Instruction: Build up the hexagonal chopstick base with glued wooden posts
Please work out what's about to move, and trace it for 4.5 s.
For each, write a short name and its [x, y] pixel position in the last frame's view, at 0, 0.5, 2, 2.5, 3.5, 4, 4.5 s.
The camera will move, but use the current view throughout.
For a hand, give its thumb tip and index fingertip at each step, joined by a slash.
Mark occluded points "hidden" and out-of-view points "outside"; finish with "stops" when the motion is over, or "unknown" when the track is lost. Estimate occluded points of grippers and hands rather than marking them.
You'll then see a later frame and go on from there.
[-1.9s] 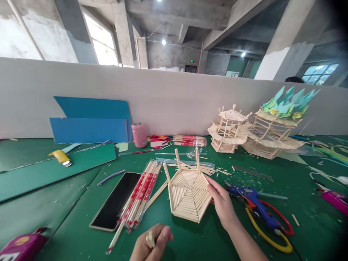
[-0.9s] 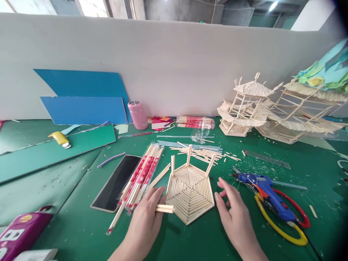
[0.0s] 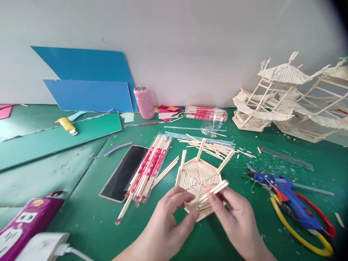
short bundled wooden post: [207, 196] [183, 209] [199, 231] [200, 226] [217, 220] [215, 231] [183, 219]
blue hot glue gun: [283, 190] [283, 190] [288, 189] [269, 197] [274, 196] [240, 191] [210, 186]
left hand: [196, 211]/[199, 204] [188, 211]/[193, 211] [200, 244]/[211, 230] [196, 244]/[209, 234] [222, 226]/[230, 215] [226, 241]/[231, 230] [178, 235]/[183, 214]
right hand: [209, 197]/[205, 199] [257, 196]/[257, 188] [286, 208]/[271, 196] [273, 217]/[257, 209] [272, 215]/[261, 210] unknown

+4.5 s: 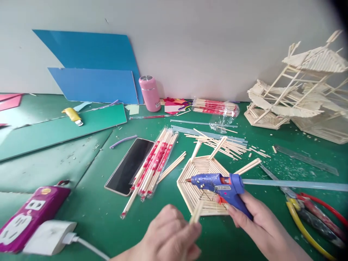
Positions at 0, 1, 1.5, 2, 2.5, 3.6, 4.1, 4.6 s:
short bundled wooden post: [193, 221] [157, 184] stops
left hand: [188, 239]/[193, 216] [166, 183]/[170, 183] [166, 182]/[169, 186] [166, 184]/[170, 182] [166, 183]/[168, 191] [167, 182]/[169, 188] stops
right hand: [229, 205]/[221, 200] [220, 205]/[216, 197] [222, 206]/[217, 194] [220, 204]/[215, 193] [219, 203]/[214, 193] stops

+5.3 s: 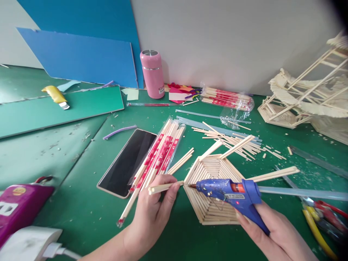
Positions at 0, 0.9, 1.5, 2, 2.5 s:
left hand: [175, 186]/[178, 189] [175, 187]/[178, 191] [174, 186]/[177, 189] [174, 187]/[177, 194] [174, 187]/[175, 196]

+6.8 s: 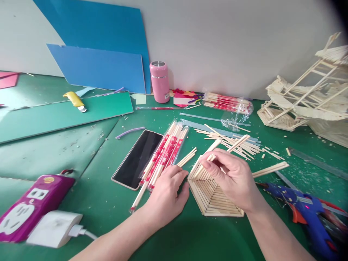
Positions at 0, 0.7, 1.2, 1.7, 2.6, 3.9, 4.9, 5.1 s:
short bundled wooden post: [201, 167] [198, 168] [198, 169] [197, 168] [195, 168] [192, 171] stops
left hand: [187, 183]/[192, 176] [191, 187]/[193, 180] [191, 186]/[193, 179] [192, 186]/[193, 180] [195, 177]/[196, 182] [195, 179]/[197, 181] [197, 178]/[198, 184] [196, 178]/[196, 185]
right hand: [205, 163]/[202, 168] [200, 165]/[199, 169] [199, 165]/[196, 170] [199, 164]/[196, 169] [199, 165]/[196, 173] [216, 174]/[204, 171] [209, 178]/[200, 175] [210, 177]/[201, 175]

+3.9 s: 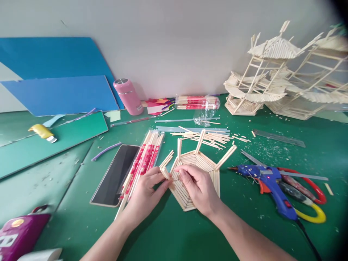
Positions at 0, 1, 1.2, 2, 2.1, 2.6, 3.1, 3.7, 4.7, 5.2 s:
right hand: [182, 173]/[173, 172] [178, 178]/[171, 177] [178, 176]/[171, 176] [195, 190]/[187, 188] [195, 188]/[186, 186] [178, 158]/[176, 152] [176, 155]/[174, 158] [176, 154]/[175, 158] [190, 172]/[185, 164] [210, 208]/[203, 205]

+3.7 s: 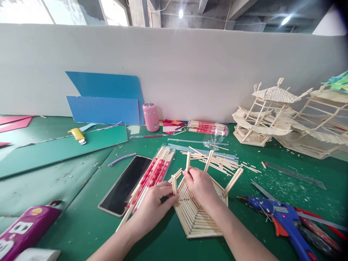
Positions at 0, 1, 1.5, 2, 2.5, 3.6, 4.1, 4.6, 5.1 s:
short bundled wooden post: [175, 187] [175, 187] [175, 186] [182, 187] stops
blue hot glue gun: [281, 214] [281, 214] [281, 214] [281, 214] [281, 214] [281, 214] [281, 213] [288, 206] [299, 194]
left hand: [179, 195]/[182, 202] [179, 195]/[181, 203] [180, 195]/[183, 201] [187, 197]/[193, 197] [187, 197]/[193, 195] [187, 197]/[192, 197] stops
right hand: [186, 171]/[184, 175] [199, 190]/[195, 182] [218, 239]/[210, 233] [226, 239]/[217, 234] [225, 238]/[217, 233] [255, 240]/[251, 225] [289, 238]/[293, 219] unknown

